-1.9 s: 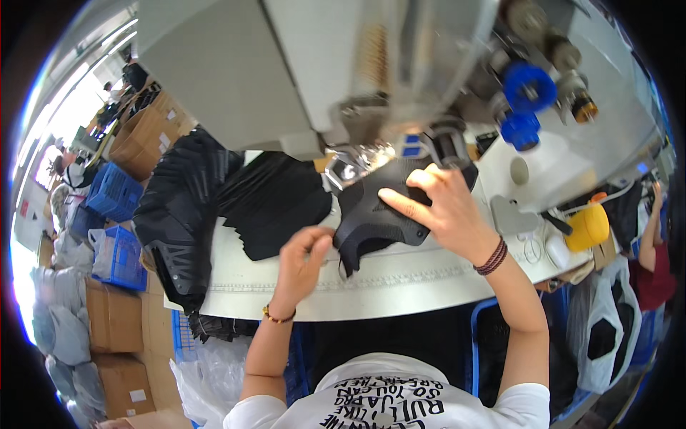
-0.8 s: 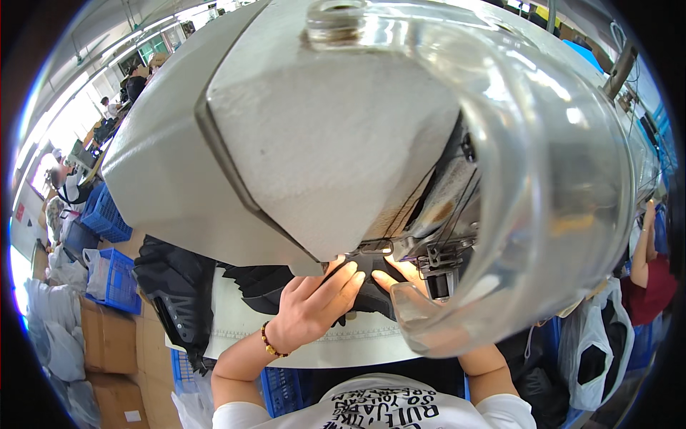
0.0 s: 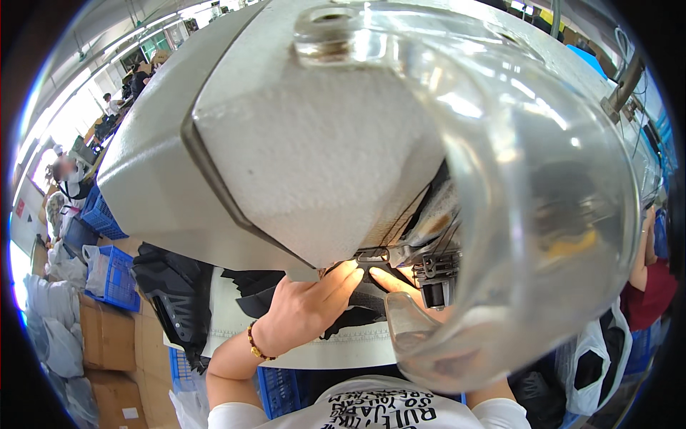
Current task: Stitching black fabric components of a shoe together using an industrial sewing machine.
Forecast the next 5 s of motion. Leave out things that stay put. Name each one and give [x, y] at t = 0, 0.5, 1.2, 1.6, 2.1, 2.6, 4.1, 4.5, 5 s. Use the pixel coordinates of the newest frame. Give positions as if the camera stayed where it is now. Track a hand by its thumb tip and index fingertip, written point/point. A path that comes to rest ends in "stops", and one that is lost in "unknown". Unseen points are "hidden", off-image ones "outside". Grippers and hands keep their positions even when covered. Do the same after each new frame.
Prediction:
black fabric shoe upper: [366, 291] [363, 291] [363, 288] [358, 288] [360, 286] [364, 285] [377, 294] [378, 307] [373, 284]
left hand: [335, 296]/[352, 276] [339, 290]/[356, 271] [331, 286]/[353, 267] [335, 281]/[349, 267] [327, 287]/[345, 268] [336, 287]/[348, 266] [347, 308]/[354, 287] [346, 313]/[361, 295] [352, 314]/[366, 291]
right hand: [402, 283]/[385, 272] [404, 292]/[392, 280] [402, 294]/[387, 281] [398, 293]/[386, 281] [402, 293]/[389, 284] [398, 289]/[390, 263] [386, 304]/[384, 284] [381, 311]/[383, 280] [385, 313]/[384, 301]

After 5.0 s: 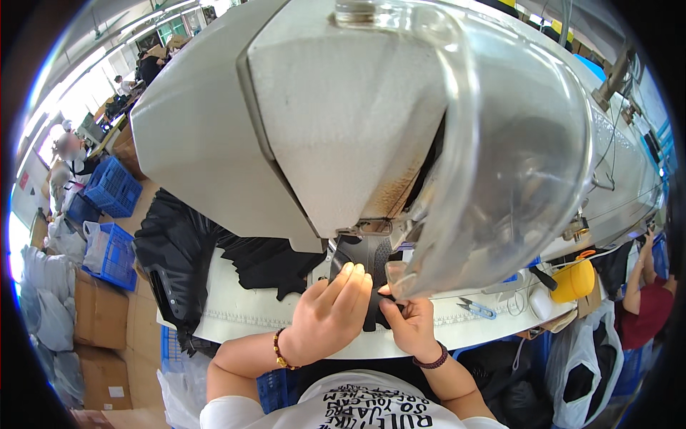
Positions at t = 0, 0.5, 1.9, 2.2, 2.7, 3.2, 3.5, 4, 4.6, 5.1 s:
black fabric shoe upper: [372, 272] [376, 267] [372, 261] [373, 257] [377, 258] [361, 262] [362, 264] [364, 267] [366, 271] [351, 275]
left hand: [348, 301]/[364, 278] [356, 289]/[366, 269] [360, 298]/[369, 274] [359, 297]/[368, 274] [356, 287]/[365, 266] [346, 278]/[349, 266] [345, 280]/[354, 264] [347, 282]/[356, 272] [333, 273]/[355, 251] [330, 257]/[355, 238]
right hand: [382, 303]/[381, 291] [387, 295]/[387, 272] [393, 282]/[383, 280] [389, 281]/[386, 279] [386, 277]/[382, 267] [377, 277]/[373, 269] [378, 278]/[371, 275] [359, 282]/[354, 276] [407, 269]/[411, 243] [400, 285]/[392, 274]

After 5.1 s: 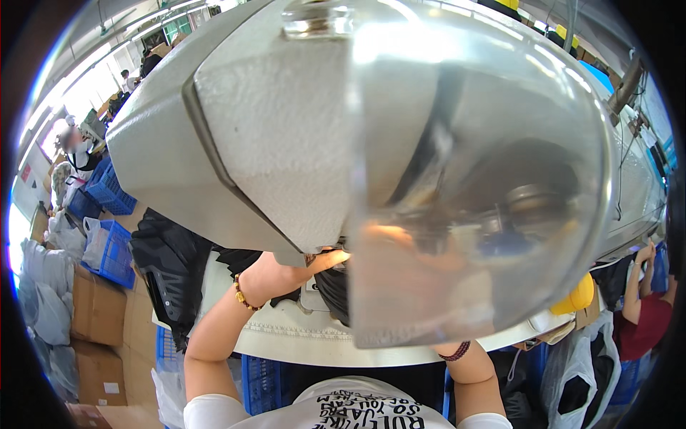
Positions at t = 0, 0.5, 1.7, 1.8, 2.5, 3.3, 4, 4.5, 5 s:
black fabric shoe upper: [343, 285] [360, 278] [365, 274] [366, 273] [374, 287] [381, 287] [363, 273] [355, 284] [357, 287]
left hand: [323, 266]/[348, 248] [334, 279]/[338, 273] [340, 276]/[336, 278] [338, 278]/[337, 277] [331, 266]/[334, 246] [329, 278]/[340, 266] [318, 303]/[317, 293] [327, 297]/[343, 281] [347, 295]/[357, 281]
right hand: [392, 297]/[384, 286] [372, 299]/[371, 286] [370, 291]/[372, 284] [370, 290]/[373, 284] unknown

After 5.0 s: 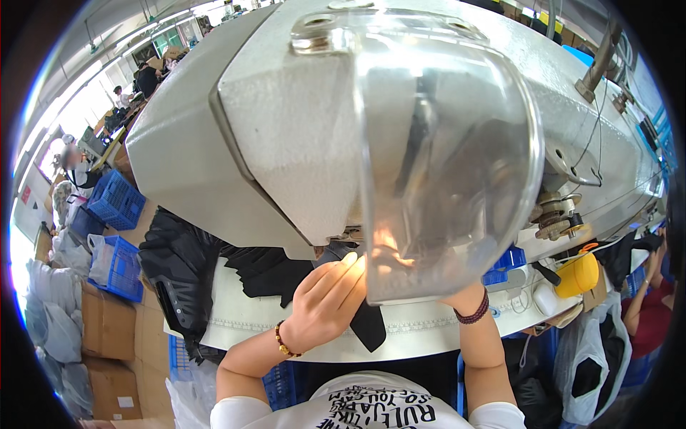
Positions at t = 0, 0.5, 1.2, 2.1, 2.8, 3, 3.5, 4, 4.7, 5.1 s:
black fabric shoe upper: [364, 281] [367, 277] [376, 286] [355, 273] [373, 278] [375, 276] [381, 273] [367, 271] [366, 268] [368, 260]
left hand: [355, 290]/[365, 275] [351, 271]/[348, 266] [352, 299]/[361, 287] [324, 273]/[350, 259] [348, 284]/[351, 273] [351, 284]/[354, 272] [354, 292]/[360, 277] [343, 283]/[354, 266] [337, 267]/[339, 259] [345, 266]/[343, 265]
right hand: [409, 270]/[399, 257] [400, 273]/[383, 261] [399, 277]/[391, 258] [389, 282]/[380, 271] [370, 304]/[371, 299] [368, 305]/[367, 299] [385, 305]/[380, 294] [394, 278]/[384, 268] [388, 282]/[381, 276] [382, 283]/[375, 275]

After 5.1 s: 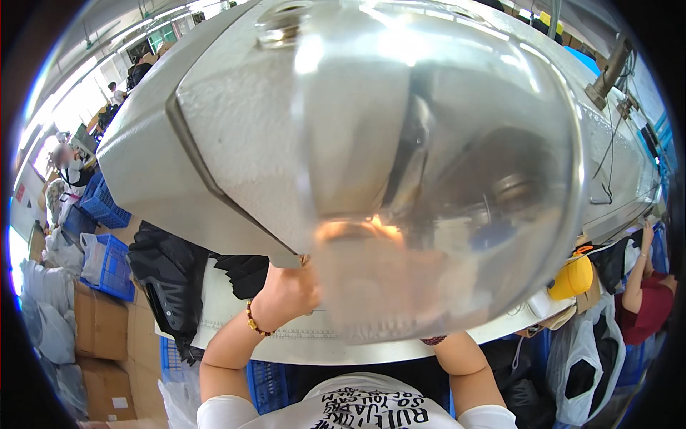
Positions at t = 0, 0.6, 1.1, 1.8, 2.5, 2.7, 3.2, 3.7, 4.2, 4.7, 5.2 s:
black fabric shoe upper: [359, 263] [355, 256] [347, 278] [357, 279] [363, 275] [342, 266] [354, 268] [377, 264] [374, 275] [371, 264] [367, 254]
left hand: [335, 269]/[333, 268] [292, 271]/[298, 242] [320, 274]/[342, 259] [328, 277]/[345, 262] [327, 276]/[346, 261] [305, 272]/[316, 245] [352, 298]/[353, 269] [357, 288]/[350, 271] [335, 295]/[347, 281] [377, 302]/[383, 293] [364, 297]/[372, 272]
right hand: [373, 286]/[366, 277] [378, 283]/[372, 270] [383, 283]/[379, 279] [388, 274]/[381, 271] [391, 264]/[382, 252] [353, 309]/[343, 291] [386, 267]/[387, 253] [399, 255]/[403, 249] [386, 279]/[384, 257] [418, 252]/[421, 250] [397, 260]/[399, 251]

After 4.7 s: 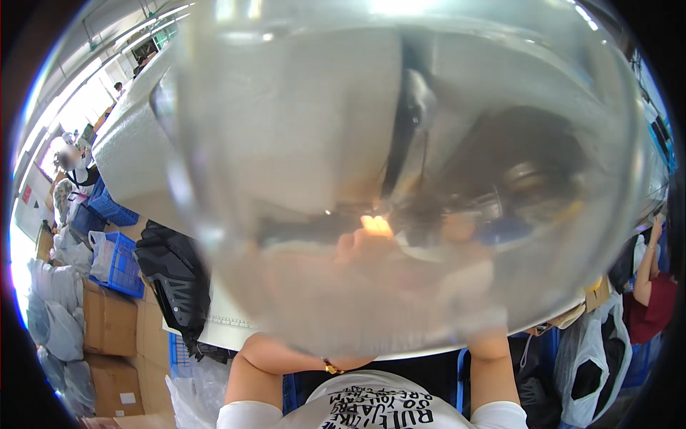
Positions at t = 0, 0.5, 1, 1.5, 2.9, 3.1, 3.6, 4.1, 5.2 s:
black fabric shoe upper: [367, 260] [363, 250] [360, 260] [358, 266] [365, 281] [356, 279] stops
left hand: [374, 297]/[380, 288] [360, 294]/[367, 268] [338, 284]/[345, 254] [349, 295]/[353, 270] [327, 287]/[351, 268] [317, 284]/[339, 264] [319, 294]/[332, 282] [323, 291]/[330, 283] [318, 283]/[331, 277]
right hand: [413, 246]/[416, 244] [394, 255]/[395, 246] [388, 284]/[384, 273] [364, 304]/[361, 297] [375, 288]/[372, 271] [375, 297]/[372, 278] [381, 295]/[374, 290] [381, 298]/[374, 294] [387, 287]/[387, 271]

